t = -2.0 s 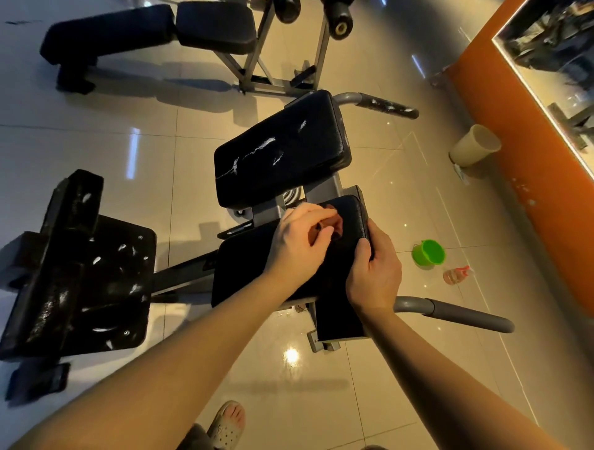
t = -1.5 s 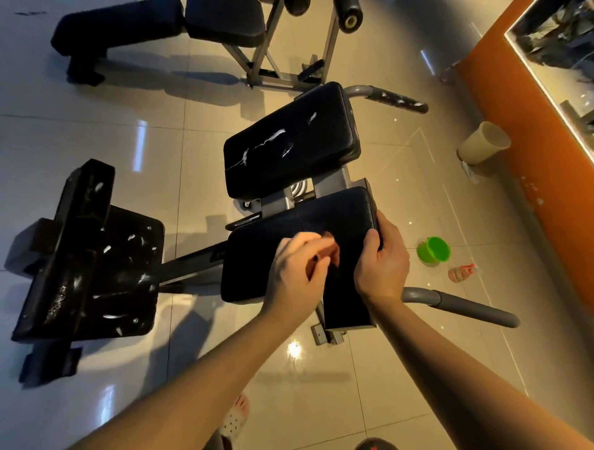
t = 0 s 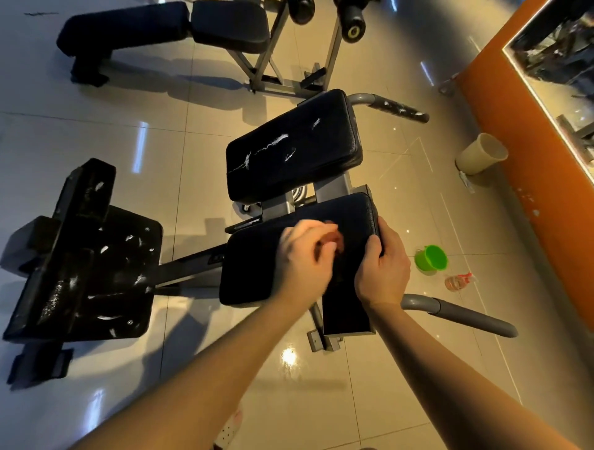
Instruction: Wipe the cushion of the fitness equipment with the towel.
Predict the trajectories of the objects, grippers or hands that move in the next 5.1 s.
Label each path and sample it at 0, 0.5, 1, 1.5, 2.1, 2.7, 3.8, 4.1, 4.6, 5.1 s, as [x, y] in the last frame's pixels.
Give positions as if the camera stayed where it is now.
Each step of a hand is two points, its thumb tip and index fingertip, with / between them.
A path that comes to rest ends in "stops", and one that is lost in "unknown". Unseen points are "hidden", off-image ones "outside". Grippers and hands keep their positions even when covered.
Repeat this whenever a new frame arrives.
reddish-brown towel: [331, 241] [331, 248] [308, 240] [322, 220] [307, 239] [337, 261] [286, 224] [337, 243] [329, 216] [330, 220]
left hand: [329, 243]/[333, 226] [326, 256]/[333, 241] [320, 210]/[320, 209] [319, 220]/[309, 197] [303, 245]/[300, 228] [330, 266]/[333, 246] [285, 226]/[282, 217] [339, 248]/[336, 234] [324, 218]/[323, 206] [325, 222]/[333, 209]

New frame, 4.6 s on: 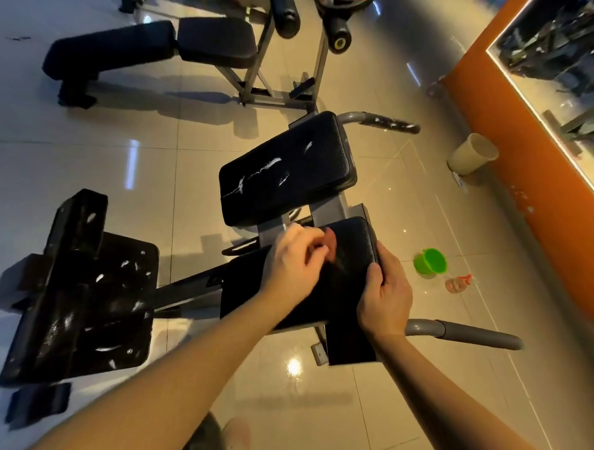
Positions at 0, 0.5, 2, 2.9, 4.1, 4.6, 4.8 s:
reddish-brown towel: [327, 243] [329, 247] [361, 224] [341, 219] [369, 206] [359, 208] [316, 222]
left hand: [323, 245]/[321, 233] [323, 250]/[331, 236] [358, 231]/[364, 218] [337, 209]/[349, 190] [367, 203]/[383, 209] [353, 212]/[372, 204] [313, 225]/[329, 221]
right hand: [376, 263]/[373, 240] [377, 261]/[374, 241] [394, 267]/[377, 251] [396, 270]/[379, 254] [353, 236]/[364, 247] [349, 226]/[368, 234] [352, 225]/[369, 235]

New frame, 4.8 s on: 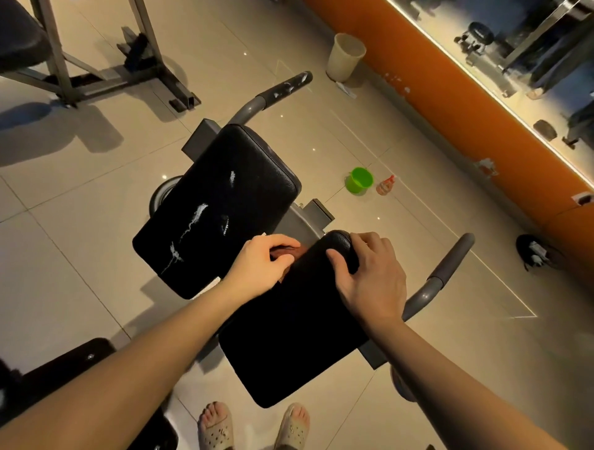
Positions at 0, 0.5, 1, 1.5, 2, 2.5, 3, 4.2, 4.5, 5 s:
reddish-brown towel: [289, 253] [274, 268] [258, 286] [260, 283] [251, 297] [235, 306] [231, 383] [239, 384] [279, 413] [260, 410]
left hand: [288, 257]/[300, 244] [275, 269]/[285, 254] [258, 287]/[268, 271] [257, 284]/[266, 270] [246, 295]/[257, 284] [229, 310]/[239, 298] [222, 361]/[220, 348] [232, 372]/[222, 357] [262, 414]/[257, 395] [247, 398]/[240, 381]
right hand: [333, 246]/[347, 239] [334, 247]/[349, 242] [333, 248]/[350, 241] [333, 247]/[351, 239] [333, 249]/[350, 243] [317, 269]/[336, 237] [279, 377]/[278, 320] [289, 398]/[275, 336] stops

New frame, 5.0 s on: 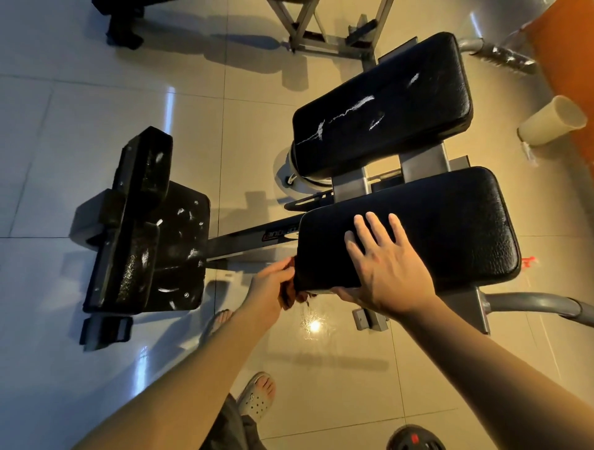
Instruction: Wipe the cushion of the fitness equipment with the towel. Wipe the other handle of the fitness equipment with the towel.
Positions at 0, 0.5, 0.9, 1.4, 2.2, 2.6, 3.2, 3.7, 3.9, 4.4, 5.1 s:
reddish-brown towel: [293, 293] [289, 254] [437, 192] outside outside outside outside [568, 87] [501, 28] [467, 42] [489, 68]
left hand: [292, 275]/[294, 260] [286, 231]/[298, 219] [436, 189]/[452, 162] outside outside outside outside [563, 133]/[553, 131] [496, 113]/[467, 106] [478, 112]/[441, 107] [469, 113]/[442, 104]
right hand: [335, 286]/[353, 236] [335, 271]/[343, 232] [525, 209]/[515, 186] outside outside outside outside [574, 61]/[564, 61] [503, 20]/[493, 13] [469, 36]/[455, 28] [487, 80]/[492, 71]

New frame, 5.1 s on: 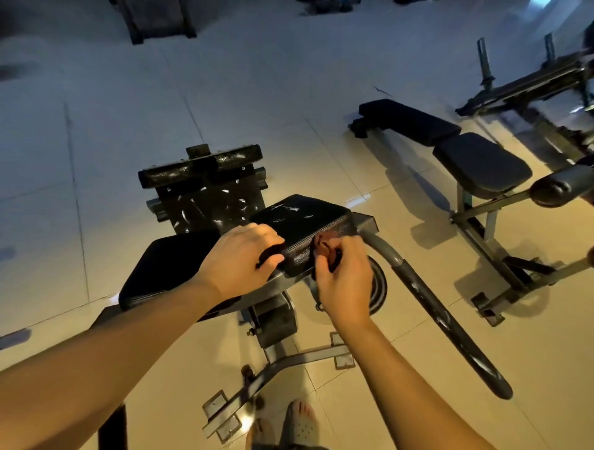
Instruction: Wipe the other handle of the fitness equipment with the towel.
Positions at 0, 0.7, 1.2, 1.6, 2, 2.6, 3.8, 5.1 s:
reddish-brown towel: [326, 247] [333, 251] [350, 235] [315, 267] [308, 268] [332, 247] [356, 228] [348, 234]
left hand: [281, 252]/[284, 234] [281, 253]/[276, 240] [281, 252]/[277, 239] [281, 253]/[276, 237] [280, 251]/[281, 233] [281, 251]/[281, 232] [250, 290]/[237, 271] [280, 254]/[282, 230]
right hand: [319, 253]/[323, 249] [332, 242]/[337, 241] [350, 232]/[354, 230] [315, 258]/[320, 258] [306, 267]/[309, 265] [332, 244]/[335, 242] [359, 222]/[363, 218] [349, 229]/[352, 228]

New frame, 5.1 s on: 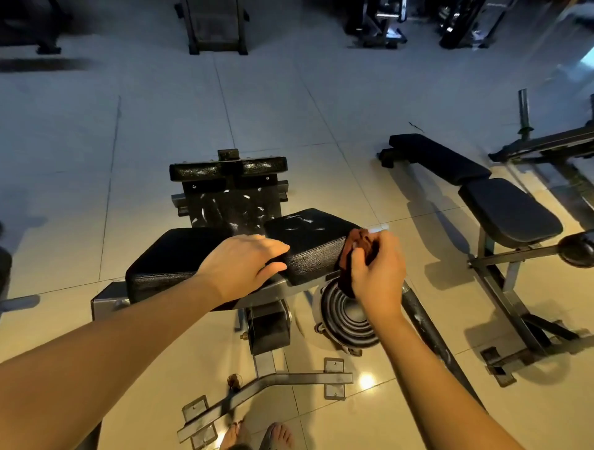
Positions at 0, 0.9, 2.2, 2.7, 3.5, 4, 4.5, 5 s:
reddish-brown towel: [356, 251] [367, 244] [359, 250] [315, 261] [367, 252] [367, 250] [334, 263] [295, 277]
right hand: [358, 246]/[361, 245] [374, 233]/[375, 226] [359, 251]/[363, 240] [315, 268]/[315, 249] [372, 246]/[376, 238] [385, 238]/[393, 226] [328, 265]/[348, 240] [291, 282]/[302, 254]

